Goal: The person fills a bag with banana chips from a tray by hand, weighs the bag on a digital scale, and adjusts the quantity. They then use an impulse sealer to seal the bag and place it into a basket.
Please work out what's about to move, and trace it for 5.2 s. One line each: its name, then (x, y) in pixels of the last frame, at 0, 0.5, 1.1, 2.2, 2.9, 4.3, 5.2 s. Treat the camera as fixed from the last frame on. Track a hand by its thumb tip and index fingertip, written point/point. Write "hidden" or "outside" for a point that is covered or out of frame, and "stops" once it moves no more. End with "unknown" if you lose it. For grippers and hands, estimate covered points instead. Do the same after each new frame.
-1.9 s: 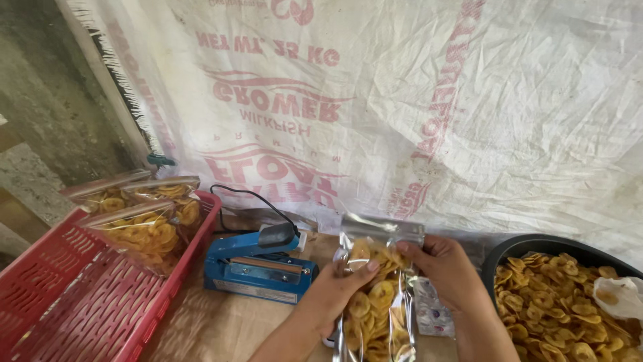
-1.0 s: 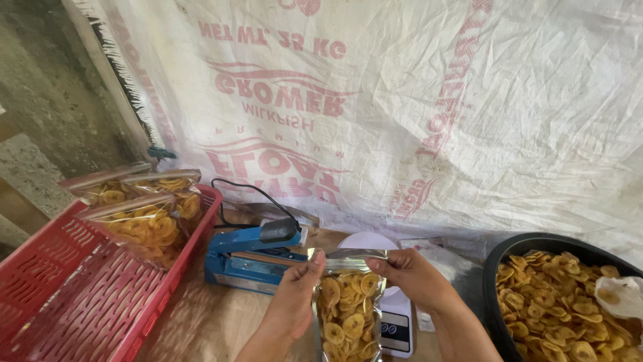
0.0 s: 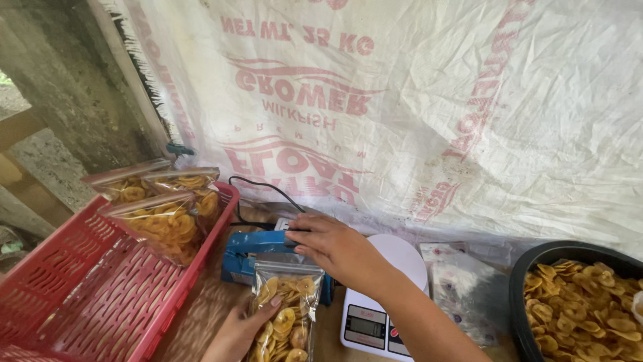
left hand: (276, 300)/(276, 292) (271, 296)/(276, 293) (271, 293)/(274, 293) (269, 295)/(275, 292) (241, 291)/(258, 294) (259, 312)/(261, 301) (272, 326)/(270, 313)
right hand: (297, 255)/(287, 235) (310, 262)/(299, 246) (312, 262)/(299, 245) (315, 264)/(304, 244) (326, 254)/(305, 246) (325, 254)/(306, 249) (311, 250)/(301, 239)

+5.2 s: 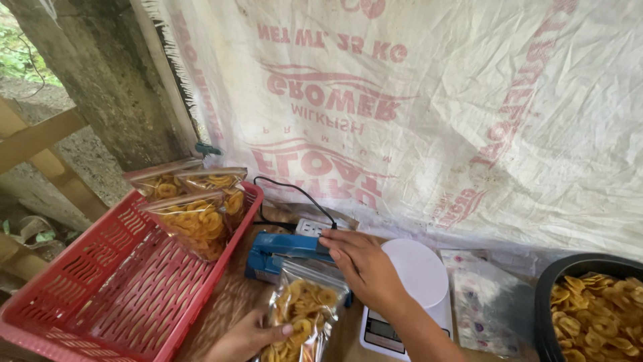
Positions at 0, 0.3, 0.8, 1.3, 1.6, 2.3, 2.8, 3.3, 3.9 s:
filled pouch of banana chips: (301, 317) (315, 320) (298, 329) (94, 229) (118, 239) (145, 248) stops
silver foil pouch: hidden hidden hidden hidden hidden (343, 226) (437, 193) (444, 266) (429, 267)
blue impulse sealer: (298, 258) (303, 272) stops
left hand: (290, 327)/(287, 314) (304, 352)/(309, 320) outside/(288, 314) (103, 242)/(95, 237) (107, 243)/(100, 222) (333, 224)/(340, 212) (398, 182)/(387, 188) (406, 255)/(409, 228) (433, 264)/(427, 268)
right hand: (334, 252)/(323, 241) (355, 239)/(350, 219) (358, 292)/(348, 289) (380, 274)/(367, 272) (382, 272)/(371, 270) (401, 272)/(399, 255) (448, 263)/(441, 245) (484, 261)/(476, 261) (434, 282)/(435, 262)

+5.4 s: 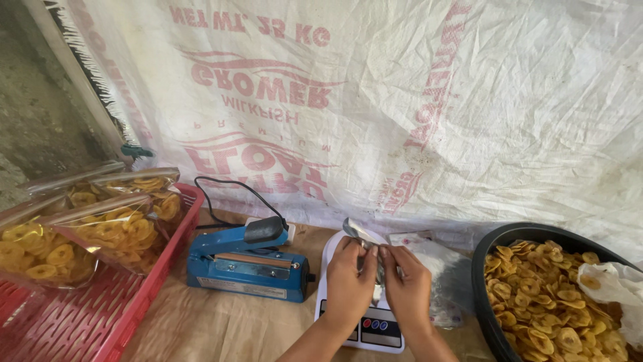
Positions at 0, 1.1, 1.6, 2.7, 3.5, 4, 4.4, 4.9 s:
silver foil pouch: (369, 246) (368, 237) (382, 243) (377, 226) (380, 230) (377, 233) (376, 222) (389, 234)
left hand: (374, 250)/(367, 257) (371, 253)/(364, 255) (358, 244)/(324, 198) (372, 256)/(373, 235) (367, 251)/(366, 226) (368, 255)/(365, 246) (361, 241)/(353, 240) (342, 231)/(330, 242)
right hand: (383, 252)/(381, 246) (376, 284)/(377, 242) (412, 253)/(415, 232) (377, 264)/(383, 234) (391, 251)/(388, 243) (385, 257)/(389, 251) (399, 253)/(403, 243) (435, 245)/(441, 237)

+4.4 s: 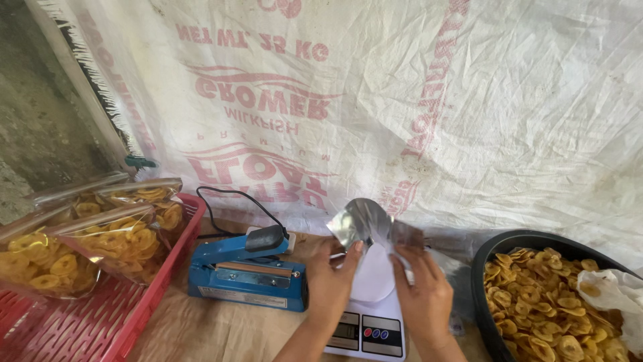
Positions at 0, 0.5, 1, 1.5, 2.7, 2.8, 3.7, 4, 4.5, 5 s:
silver foil pouch: (374, 229) (387, 241) (392, 244) (378, 263) (387, 243) (385, 244) (381, 240) stops
left hand: (360, 247)/(351, 247) (340, 238)/(329, 249) (337, 236)/(335, 248) (416, 314)/(423, 255) (421, 281)/(429, 206) (421, 281)/(430, 206) (419, 278)/(423, 200) stops
right hand: (396, 259)/(400, 249) (431, 252)/(437, 243) (437, 257)/(435, 244) (425, 287)/(419, 263) outside/(553, 346) outside/(557, 358) (571, 329)/(575, 321) (566, 323)/(563, 313) (563, 301)/(561, 301) (575, 327)/(584, 329)

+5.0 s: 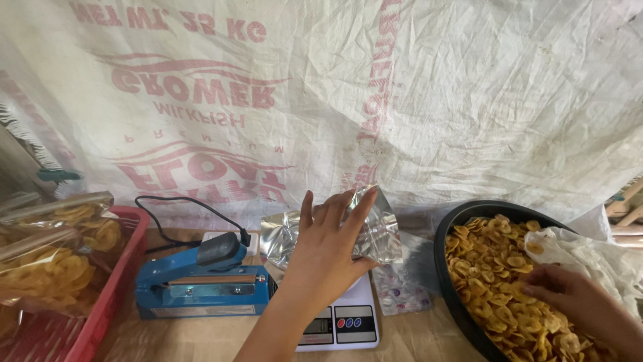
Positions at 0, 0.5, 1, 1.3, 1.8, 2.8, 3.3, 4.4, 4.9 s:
banana chip: (520, 288) (485, 250) hidden hidden hidden hidden hidden hidden hidden
left hand: (376, 268)/(371, 190) (386, 276)/(386, 199) (380, 265)/(369, 189) (376, 260)/(362, 186) (381, 264)/(369, 189) (385, 273)/(381, 197) (385, 275)/(380, 199) (375, 255)/(352, 181) (375, 259)/(357, 184)
right hand: (519, 284)/(526, 285) (497, 253)/(496, 244) (454, 231)/(454, 224) (480, 307)/(487, 293) (483, 288)/(483, 275) (482, 260)/(485, 244) (479, 256)/(489, 258) (473, 309)/(459, 279) (511, 271)/(506, 266)

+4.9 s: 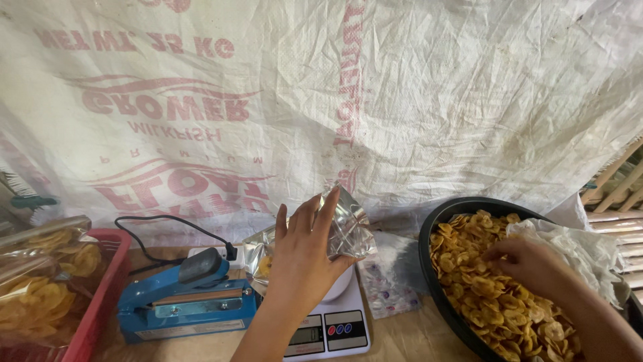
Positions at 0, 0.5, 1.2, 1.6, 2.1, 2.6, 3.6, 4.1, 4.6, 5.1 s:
silver foil pouch: (310, 237) (305, 234) (301, 233) (299, 233) (300, 232) (311, 244) (305, 232) (308, 233) (330, 246) (315, 236)
banana chip: hidden hidden hidden hidden (458, 247) (449, 230) hidden hidden hidden hidden
left hand: (356, 261)/(332, 188) (353, 260)/(328, 189) (348, 257)/(321, 186) (350, 256)/(321, 185) (349, 256)/(321, 185) (359, 266)/(342, 195) (351, 258)/(326, 188) (355, 259)/(332, 188) (373, 273)/(363, 200) (361, 261)/(338, 189)
right hand: (494, 263)/(488, 259) (462, 295)/(446, 275) (470, 262)/(466, 257) (463, 271)/(464, 261) (459, 251)/(454, 242) (454, 231)/(450, 221) (471, 249)/(476, 248) (476, 271)/(465, 257) (429, 218)/(429, 217) (442, 199)/(446, 200)

